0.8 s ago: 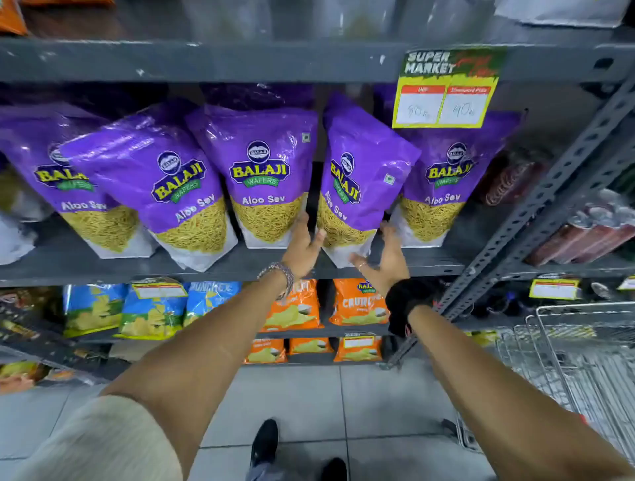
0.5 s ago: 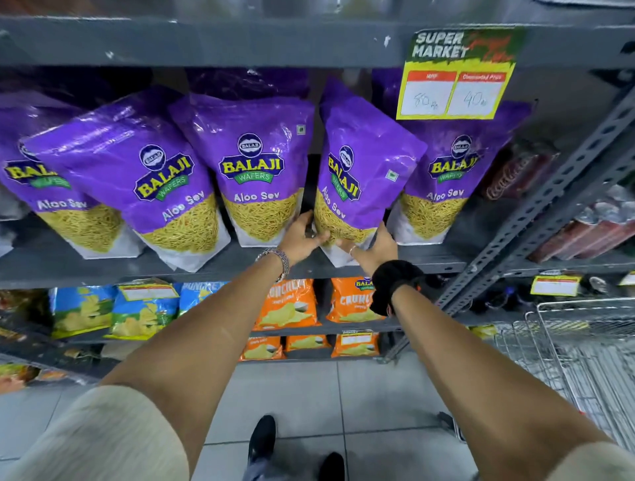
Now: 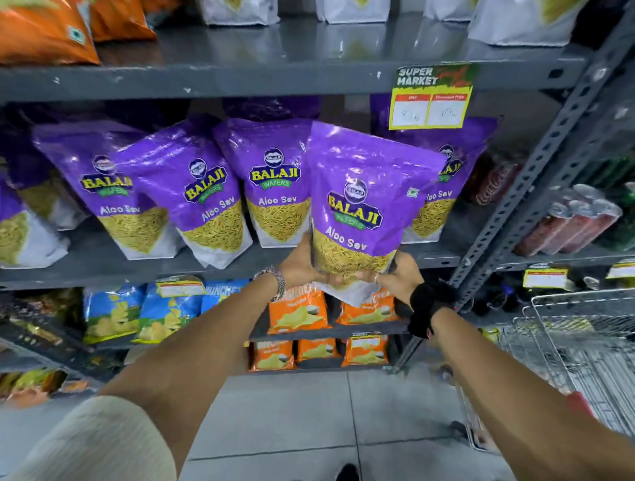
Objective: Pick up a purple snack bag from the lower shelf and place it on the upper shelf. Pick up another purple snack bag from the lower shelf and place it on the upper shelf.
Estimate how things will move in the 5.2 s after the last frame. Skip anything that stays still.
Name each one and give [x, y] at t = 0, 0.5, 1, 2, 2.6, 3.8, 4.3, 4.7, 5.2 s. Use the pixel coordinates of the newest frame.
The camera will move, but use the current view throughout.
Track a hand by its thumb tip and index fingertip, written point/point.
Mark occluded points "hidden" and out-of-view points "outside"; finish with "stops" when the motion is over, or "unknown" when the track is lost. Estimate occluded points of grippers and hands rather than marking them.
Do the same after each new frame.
purple Balaji Aloo Sev bag: [362, 213] outside outside [241, 27] stops
purple Balaji Aloo Sev bag: [198, 196] [198, 196] [198, 196] [198, 196] [208, 195] [109, 173] outside outside outside
left hand: [348, 279]/[324, 233] [287, 128]/[225, 44] outside [164, 121]/[149, 102] [211, 236]/[193, 235] [100, 260]/[90, 226] outside outside outside
right hand: [351, 273]/[366, 263] [330, 97]/[337, 64] outside [270, 38]/[264, 27] [225, 210]/[232, 215] [107, 241]/[159, 191] outside outside outside

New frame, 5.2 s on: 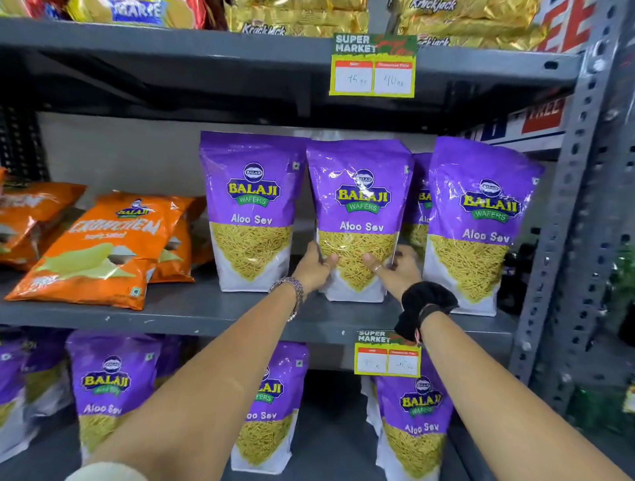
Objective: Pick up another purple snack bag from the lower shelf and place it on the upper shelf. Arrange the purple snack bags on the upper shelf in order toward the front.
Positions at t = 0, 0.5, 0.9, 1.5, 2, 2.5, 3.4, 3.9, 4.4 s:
purple Balaji Aloo Sev bag: [358, 218] [353, 286] [353, 286] [353, 286] [353, 286] [353, 286] [353, 286] hidden hidden
purple Balaji Aloo Sev bag: [268, 407] [268, 407] [268, 407] [268, 407] [268, 407] [262, 392] stops
purple Balaji Aloo Sev bag: [109, 392] [109, 392] [109, 392] [109, 392] [109, 392] [109, 392] [109, 392] [123, 384] [125, 384]
left hand: [336, 254]/[328, 246] [346, 350]/[344, 329] [379, 462]/[369, 443] [401, 440]/[392, 438] [325, 470]/[316, 460] [244, 438]/[236, 433] [189, 460]/[185, 453] [83, 420]/[102, 431] [77, 419]/[90, 440]
right hand: [362, 255]/[383, 257] [403, 342]/[408, 329] [425, 458]/[434, 446] [416, 436]/[427, 431] [380, 478]/[387, 479] [287, 432]/[286, 439] [265, 468]/[269, 472] [152, 420]/[153, 430] [137, 440]/[140, 447]

